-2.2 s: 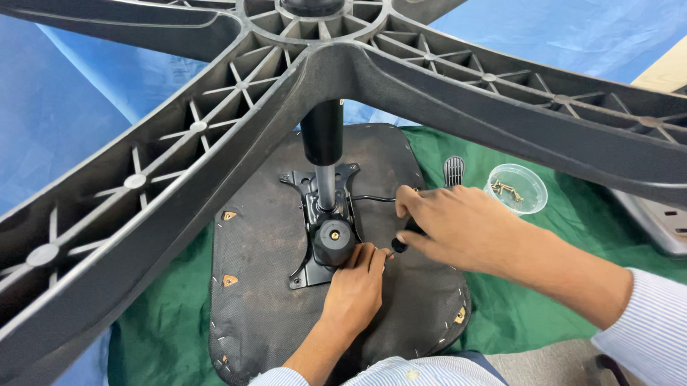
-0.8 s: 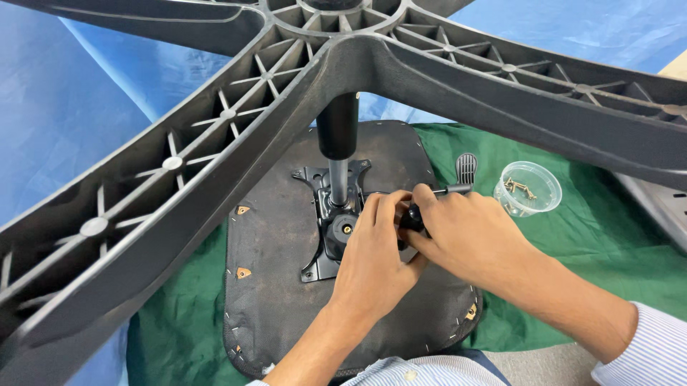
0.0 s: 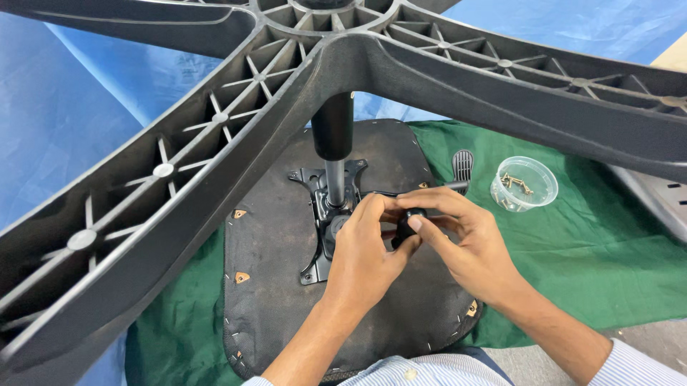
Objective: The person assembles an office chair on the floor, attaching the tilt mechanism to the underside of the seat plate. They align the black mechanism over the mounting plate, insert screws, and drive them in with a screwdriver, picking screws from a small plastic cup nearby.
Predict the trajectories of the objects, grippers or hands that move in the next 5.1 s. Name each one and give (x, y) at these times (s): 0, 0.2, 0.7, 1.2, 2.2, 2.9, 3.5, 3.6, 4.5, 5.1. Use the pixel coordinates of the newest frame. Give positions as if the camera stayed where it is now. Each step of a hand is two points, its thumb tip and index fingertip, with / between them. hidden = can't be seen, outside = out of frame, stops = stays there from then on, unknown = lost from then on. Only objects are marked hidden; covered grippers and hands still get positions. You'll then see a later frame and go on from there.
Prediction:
black-handled screwdriver: (406, 228) (410, 232) (409, 227) (415, 229) (418, 222) (413, 226) (412, 230) (418, 230) (413, 230) (410, 232)
left hand: (420, 237)/(403, 212) (424, 242)/(417, 207) (425, 233)/(405, 209) (438, 235)/(422, 207) (431, 229)/(422, 205) (424, 237)/(412, 204) (396, 266)/(397, 250) (395, 269)/(397, 251) (390, 262)/(396, 249) (389, 262)/(394, 251)
right hand: (417, 224)/(402, 204) (420, 223)/(416, 205) (424, 220)/(410, 201) (429, 215)/(430, 202) (437, 211)/(416, 208) (420, 211)/(411, 209) (420, 210)/(410, 200) (420, 210)/(415, 206) (430, 198)/(427, 215) (417, 204)/(431, 228)

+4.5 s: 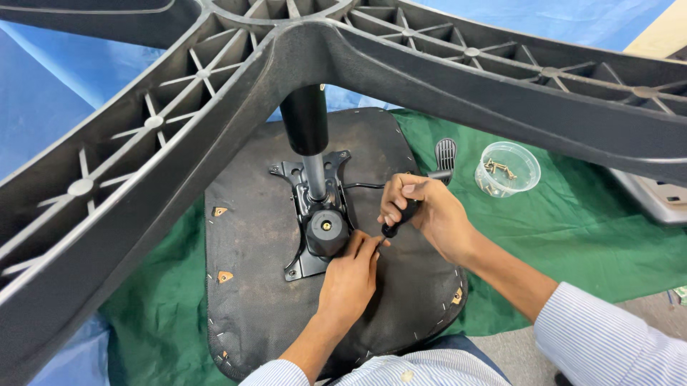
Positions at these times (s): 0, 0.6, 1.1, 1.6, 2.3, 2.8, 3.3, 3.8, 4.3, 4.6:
black-handled screwdriver: (395, 223) (391, 225) (407, 237) (395, 229) (395, 227) (397, 227) (395, 230) (390, 236) (397, 231) (392, 229)
left hand: (377, 256)/(382, 243) (375, 256)/(380, 244) (376, 260)/(385, 248) (380, 256)/(383, 248) (377, 259)/(380, 248) (376, 259)/(382, 251) (398, 256)/(378, 236) (384, 256)/(376, 253) (382, 257)/(378, 250) (372, 261)/(380, 246)
right hand: (411, 190)/(409, 207) (398, 197)/(413, 221) (433, 204)/(435, 233) (408, 190)/(409, 217) (396, 194)/(405, 223) (405, 189)/(407, 218) (399, 201)/(399, 217) (406, 252)/(390, 224) (407, 241)/(398, 210) (410, 239)/(397, 214)

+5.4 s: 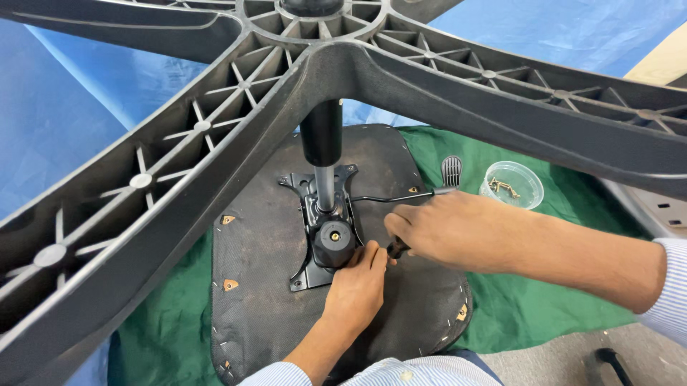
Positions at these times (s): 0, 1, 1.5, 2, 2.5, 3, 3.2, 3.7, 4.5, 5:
black-handled screwdriver: (397, 247) (398, 243) (402, 244) (397, 242) (403, 246) (401, 245) (401, 251) (395, 252) (414, 248) (411, 255)
left hand: (379, 273)/(385, 262) (380, 271)/(386, 259) (380, 275)/(387, 263) (380, 274)/(385, 265) (377, 276)/(387, 265) (382, 279)/(382, 258) (386, 280)/(384, 258) (387, 269)/(380, 263) (310, 287)/(278, 256) (309, 285)/(290, 266)
right hand: (419, 252)/(410, 230) (407, 256)/(412, 226) (424, 246)/(408, 226) (411, 256)/(409, 226) (411, 257)/(413, 225) (425, 247)/(403, 229) (418, 266)/(404, 237) (396, 264)/(399, 234) (429, 284)/(432, 232) (443, 282)/(448, 266)

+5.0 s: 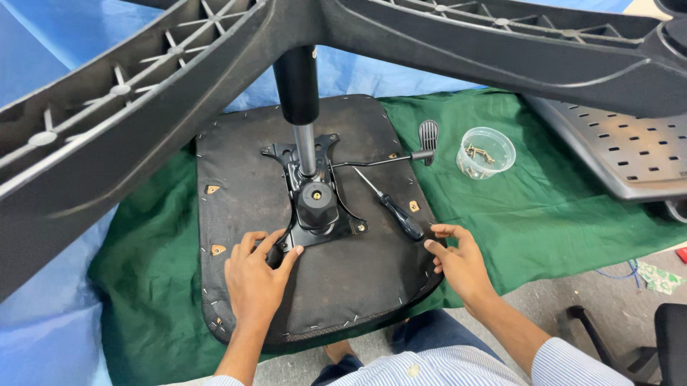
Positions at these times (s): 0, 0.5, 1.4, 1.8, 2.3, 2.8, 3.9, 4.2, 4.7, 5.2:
black-handled screwdriver: (393, 208) (393, 208) (393, 208) (393, 208) (393, 208) (393, 208) (370, 206) (361, 213) (369, 207) (375, 207)
clear plastic cup of screws: (485, 153) (485, 153) (510, 182) (466, 190) (471, 198) (524, 199) (504, 189) stops
small brass screw: hidden hidden hidden hidden hidden hidden (372, 225) (332, 249) (279, 242) (276, 239)
left hand: (300, 251)/(280, 234) (341, 243)/(328, 251) (480, 187)/(482, 182) (447, 203)/(448, 200) (444, 204)/(446, 202) (492, 179)/(486, 178) (382, 225)/(374, 224) (340, 251)/(329, 245) (285, 241)/(274, 244) (281, 239)/(270, 243)
right hand: (430, 246)/(435, 232) (424, 244)/(424, 234) (496, 214)/(487, 211) (479, 210)/(475, 209) (469, 212)/(470, 212) (481, 206)/(472, 203) (372, 253)/(387, 222) (367, 249)/(380, 224) (379, 223)/(393, 226) (382, 222)/(392, 230)

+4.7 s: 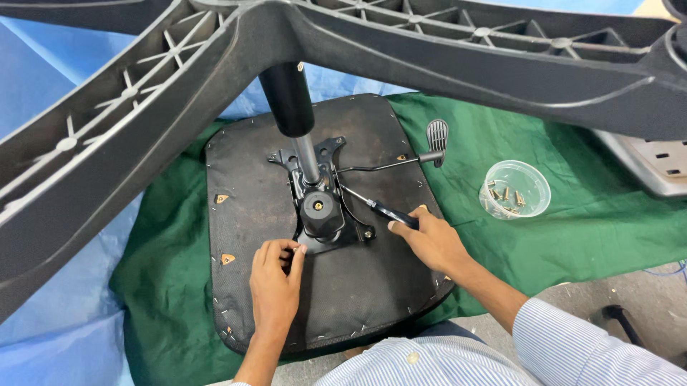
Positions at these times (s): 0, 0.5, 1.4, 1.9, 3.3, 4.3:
black-handled screwdriver: (384, 210) (392, 210) (399, 206) (360, 220) (321, 215) (310, 209)
left hand: (302, 248)/(292, 251) (298, 246)/(287, 249) (297, 250)/(288, 247) (298, 251)/(290, 242) stops
right hand: (396, 226)/(411, 228) (398, 225)/(409, 232) (420, 218)/(423, 233) (384, 233)/(391, 226) (333, 228)/(328, 198) (320, 221)/(316, 196)

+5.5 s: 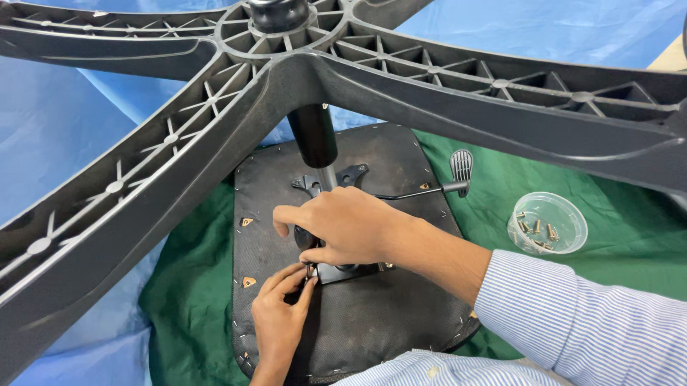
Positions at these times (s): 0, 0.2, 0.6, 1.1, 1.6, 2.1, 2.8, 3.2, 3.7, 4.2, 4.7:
right hand: (306, 261)/(292, 228) (299, 253)/(292, 219) (271, 256)/(257, 233) (290, 230)/(278, 199) (288, 238)/(290, 211) (288, 231)/(296, 205) (289, 239)/(295, 213) (277, 252)/(280, 233) (279, 243)/(277, 227) (283, 243)/(292, 222) (284, 237)/(279, 237)

